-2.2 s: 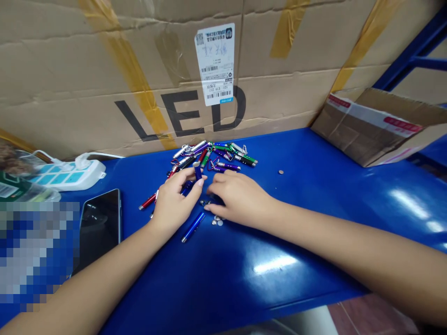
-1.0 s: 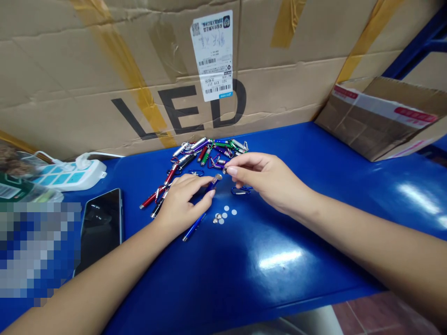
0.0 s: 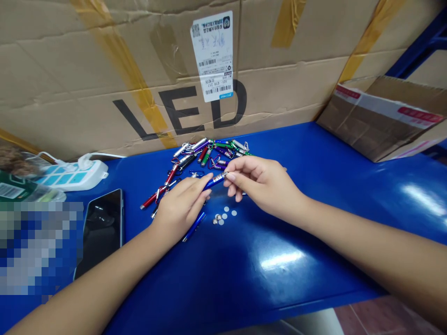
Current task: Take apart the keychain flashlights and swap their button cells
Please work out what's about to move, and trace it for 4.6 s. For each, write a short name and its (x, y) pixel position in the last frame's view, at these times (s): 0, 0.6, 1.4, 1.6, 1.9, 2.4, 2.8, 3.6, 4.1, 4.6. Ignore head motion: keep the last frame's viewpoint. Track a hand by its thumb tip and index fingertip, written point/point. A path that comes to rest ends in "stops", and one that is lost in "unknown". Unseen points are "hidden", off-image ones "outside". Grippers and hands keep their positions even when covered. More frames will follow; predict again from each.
blue keychain flashlight: (212, 182) (215, 186) (215, 188) (215, 186) (215, 184) (214, 187) (211, 179) (217, 191) (218, 190) (221, 182)
silver flashlight end cap: (225, 175) (228, 178) (229, 184) (229, 183) (228, 180) (229, 182) (222, 175) (232, 188) (232, 188) (234, 180)
blue carabiner clip: (239, 192) (239, 192) (239, 192) (240, 192) (240, 192) (240, 192) (240, 192) (238, 186) (237, 176) hidden
left hand: (207, 191)/(215, 175) (209, 184)/(213, 201) (210, 191)/(219, 190) (207, 193)/(219, 182) (207, 192)/(213, 179) (208, 193)/(208, 184) (205, 180)/(207, 178) (215, 193)/(216, 188) (214, 192)/(215, 188) (218, 182)/(219, 181)
right hand: (225, 174)/(225, 177) (231, 176)/(230, 183) (233, 182)/(237, 185) (228, 183)/(241, 195) (226, 174)/(239, 191) (226, 176)/(239, 191) (241, 196)/(245, 187) (240, 190)/(238, 190) (239, 179)/(229, 174) (228, 187)/(234, 196)

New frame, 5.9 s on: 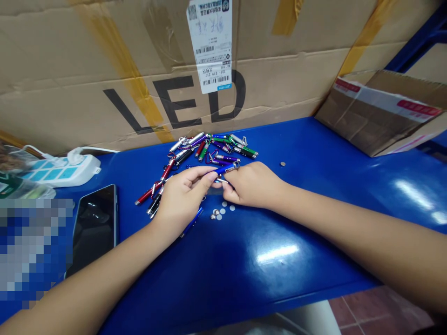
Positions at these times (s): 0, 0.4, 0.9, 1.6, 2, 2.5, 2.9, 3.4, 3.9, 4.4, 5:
blue keychain flashlight: (223, 170) (213, 170) (207, 170) (215, 171) (218, 175) (215, 170) (218, 179) (216, 183) (206, 171) (193, 174) (196, 176)
blue keychain flashlight: (193, 222) (193, 222) (193, 222) (193, 222) (193, 222) (193, 222) (193, 222) (193, 222) (193, 222) (193, 222) (197, 196)
silver flashlight end cap: (236, 165) (226, 167) (219, 165) (224, 170) (224, 168) (224, 165) (230, 175) (229, 175) (215, 164) (202, 169) (201, 170)
blue carabiner clip: (222, 181) (228, 172) (230, 171) (226, 179) (223, 181) (228, 164) (228, 170) (229, 170) (222, 166) (206, 170) (206, 170)
left hand: (216, 173)/(218, 170) (208, 173)/(209, 169) (201, 173)/(202, 168) (217, 176)/(216, 183) (219, 177)/(218, 186) (213, 180)/(211, 185) (216, 193)/(218, 193) (216, 196)/(216, 192) (204, 186)/(209, 183) (193, 179)/(191, 171) (205, 198)/(196, 202)
right hand: (224, 184)/(229, 184) (231, 175)/(234, 173) (230, 174)/(241, 183) (226, 181)/(237, 190) (226, 184)/(228, 175) (234, 166)/(236, 165) (230, 172)/(232, 174) (232, 173)/(233, 173) (231, 171)/(235, 177) (241, 169)/(243, 170) (233, 202)/(230, 196)

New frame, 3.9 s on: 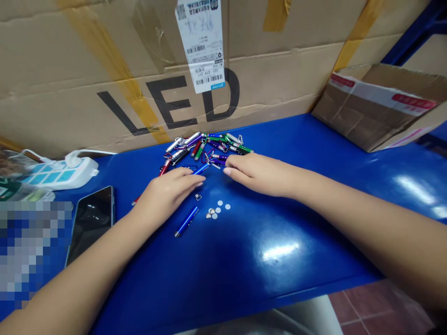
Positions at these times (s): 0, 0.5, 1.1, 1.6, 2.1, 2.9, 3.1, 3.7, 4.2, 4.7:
blue keychain flashlight: (199, 171) (189, 174) stops
blue keychain flashlight: (186, 221) (186, 221) (191, 196) (193, 181) (204, 190) (211, 196) (210, 194) (200, 189) stops
silver flashlight end cap: (208, 164) (197, 168) stops
blue carabiner clip: (217, 166) (201, 170) stops
silver button cell: (211, 211) (211, 211) (211, 211) (212, 211) (219, 177) (216, 188) (215, 190) (207, 187) hidden hidden
left hand: (199, 186)/(204, 183) (188, 179)/(188, 171) (199, 198)/(191, 201) (200, 186)/(196, 185) (214, 193)/(210, 189) (219, 200)/(217, 196) (218, 199)/(215, 197) (208, 191)/(210, 185) stops
right hand: (225, 171)/(230, 176) (236, 168)/(239, 169) (229, 201)/(226, 195) (215, 210)/(210, 211) (223, 180)/(221, 179) (228, 190)/(220, 193) (230, 193)/(221, 198) (230, 199)/(226, 193) (224, 194)/(219, 182) (225, 208)/(219, 206)

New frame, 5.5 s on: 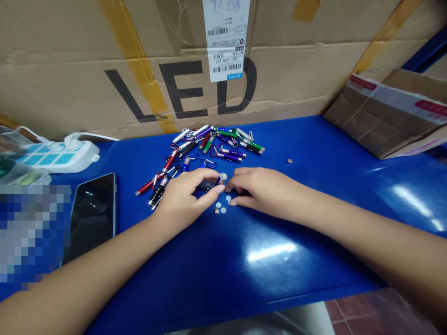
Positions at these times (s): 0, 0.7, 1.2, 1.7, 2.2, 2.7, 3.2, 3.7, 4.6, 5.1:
blue keychain flashlight: (215, 182) (216, 183) (215, 191) (215, 191) (213, 178) (213, 174) (213, 176) (213, 186) (203, 171) (191, 166)
silver button cell: (217, 211) (217, 211) (217, 211) (217, 211) (217, 211) (217, 212) (227, 182) (225, 180) (209, 164) (195, 159)
small whitish disc: (228, 198) (234, 193) (231, 187) (231, 185) (220, 173) (218, 170) (219, 172) hidden hidden hidden
left hand: (220, 186)/(219, 179) (222, 187)/(220, 180) (226, 191)/(227, 186) (226, 192)/(227, 186) (216, 181)/(218, 174) (213, 178)/(215, 171) (215, 182)/(217, 175) (221, 188)/(223, 182) (209, 174)/(209, 166) (202, 170)/(201, 161)
right hand: (233, 201)/(227, 194) (237, 190)/(237, 194) (233, 184)/(234, 187) (233, 180)/(238, 184) (235, 195)/(233, 192) (223, 211)/(217, 212) (229, 185)/(227, 186) (232, 181)/(228, 184) (229, 177)/(224, 173) (244, 164)/(238, 163)

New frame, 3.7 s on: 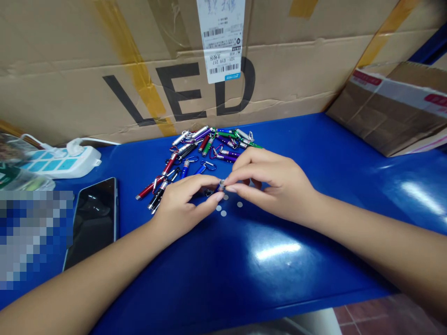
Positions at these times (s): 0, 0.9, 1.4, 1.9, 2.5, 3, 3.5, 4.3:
blue keychain flashlight: (212, 190) (202, 174) (190, 170) (190, 168) (196, 176) (212, 185) (210, 185) (198, 175)
silver flashlight end cap: hidden (208, 192) (208, 192) (208, 192) (208, 192) hidden hidden (219, 185)
silver button cell: (290, 162) (290, 162) (289, 159) (288, 158) (287, 159) (226, 181) (221, 180) (208, 167)
silver button cell: (223, 184) (207, 167) (193, 162) (194, 161) (203, 167) hidden hidden hidden
left hand: (220, 191)/(222, 185) (208, 178)/(208, 169) (201, 173)/(200, 165) (199, 172)/(199, 163) (205, 178)/(206, 169) (217, 188)/(221, 182) (214, 187)/(219, 179) (205, 178)/(207, 169)
right hand: (231, 185)/(227, 188) (229, 179)/(224, 176) (244, 166)/(237, 165) (289, 160)/(285, 155) (293, 160)/(286, 163) (232, 183)/(228, 178) (231, 179)/(224, 157) (221, 185)/(215, 185)

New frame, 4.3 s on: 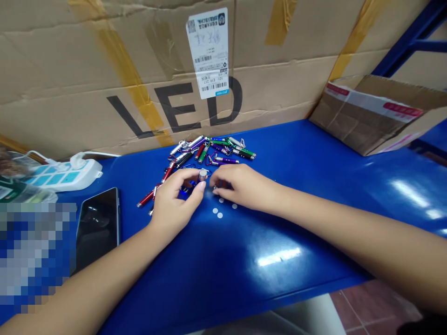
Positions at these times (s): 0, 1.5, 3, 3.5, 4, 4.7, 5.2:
blue keychain flashlight: (196, 181) (206, 188) (217, 188) (210, 187) (205, 186) (204, 187) (208, 189)
silver flashlight end cap: (215, 190) (222, 181) (224, 187) (221, 185) (214, 182) (213, 178) (217, 180)
blue carabiner clip: hidden hidden hidden hidden (251, 177) (225, 185) (226, 192)
left hand: (202, 183)/(203, 175) (213, 189)/(219, 182) (206, 194)/(218, 188) (210, 188)/(211, 186) (205, 188)/(208, 188) (220, 183)/(214, 195) (224, 187)/(216, 201)
right hand: (217, 190)/(211, 190) (229, 181)/(229, 180) (221, 187)/(230, 194) (223, 186)/(226, 191) (256, 180)/(256, 179) (226, 197)/(230, 186) (225, 198)/(231, 190)

